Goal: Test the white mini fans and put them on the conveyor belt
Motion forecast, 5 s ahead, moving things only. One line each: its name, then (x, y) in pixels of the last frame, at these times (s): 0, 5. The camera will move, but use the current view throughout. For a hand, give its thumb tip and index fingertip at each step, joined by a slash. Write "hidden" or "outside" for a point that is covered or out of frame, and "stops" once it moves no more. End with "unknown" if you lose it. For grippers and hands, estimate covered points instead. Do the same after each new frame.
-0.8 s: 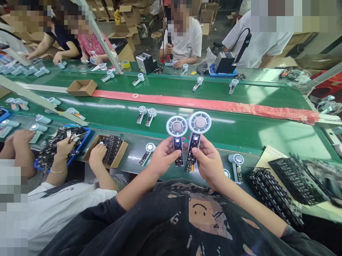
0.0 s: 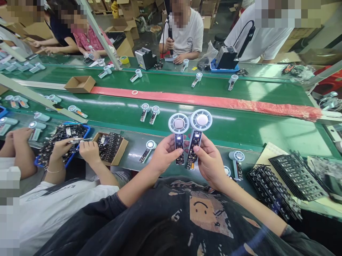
white mini fan: (179, 134) (155, 122)
left hand: (186, 150)/(184, 136) (146, 128)/(156, 126)

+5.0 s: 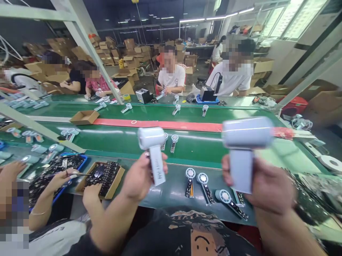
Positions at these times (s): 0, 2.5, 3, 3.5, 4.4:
white mini fan: (153, 149) hidden (205, 125) stops
white mini fan: (165, 140) (165, 140) (174, 143) (162, 169) (184, 160)
white mini fan: (174, 142) (174, 142) (186, 142) (197, 155) (208, 154)
left hand: (146, 155)/(154, 152) (166, 184)/(165, 184) (179, 148)/(178, 147) (165, 170)/(165, 177) (196, 174)/(184, 166)

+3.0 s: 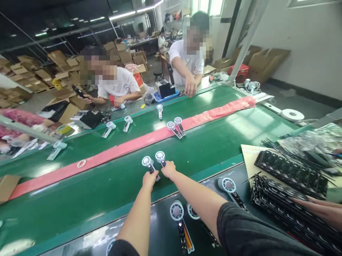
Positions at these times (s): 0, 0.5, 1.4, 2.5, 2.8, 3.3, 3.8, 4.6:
white mini fan: (149, 166) (136, 233) (150, 235) (151, 243) (153, 244) (156, 245) (161, 247) (165, 253)
white mini fan: (161, 159) (175, 187) (175, 251) outside outside outside outside outside
left hand: (157, 170)/(155, 170) (134, 249)/(143, 249) outside/(153, 250) outside outside outside outside outside
right hand: (160, 169)/(162, 166) (174, 197)/(171, 192) outside/(171, 212) outside/(174, 219) outside/(175, 222) outside/(180, 223) outside/(186, 228) outside/(191, 239)

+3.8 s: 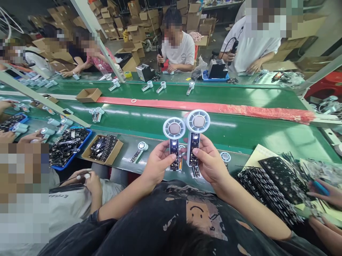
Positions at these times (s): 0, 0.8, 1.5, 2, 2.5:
white mini fan: (174, 139) (174, 143) (149, 157) (127, 178) (154, 176)
white mini fan: (196, 132) (196, 138) (169, 154) (142, 178) (184, 184)
left hand: (178, 154)/(173, 144) (178, 160)/(174, 147) (150, 178)/(151, 161) (125, 203)/(129, 180) (156, 183)/(154, 178)
right hand: (190, 148)/(191, 135) (190, 154)/(192, 139) (160, 176)/(168, 154) (130, 206)/(143, 176) (178, 188)/(182, 187)

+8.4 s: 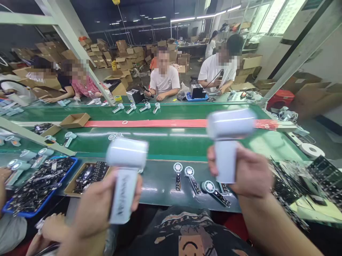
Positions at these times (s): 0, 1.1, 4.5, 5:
white mini fan: hidden (167, 152) (195, 120) (195, 120)
white mini fan: (229, 137) (182, 143) (201, 120) (201, 120)
right hand: (233, 148)/(214, 148) (180, 156)/(179, 142) (190, 193)/(189, 182) (179, 195)/(179, 184)

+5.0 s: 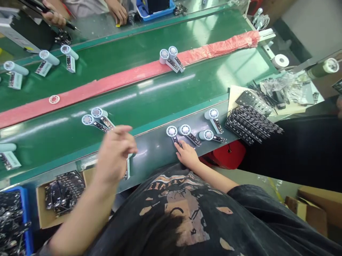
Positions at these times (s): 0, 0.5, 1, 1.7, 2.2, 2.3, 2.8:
right hand: (178, 153)/(174, 145) (182, 156)/(178, 145) (182, 154)/(178, 143) (180, 155)/(178, 142) (220, 146)/(220, 137) (221, 147)/(220, 137) (219, 149)/(214, 139)

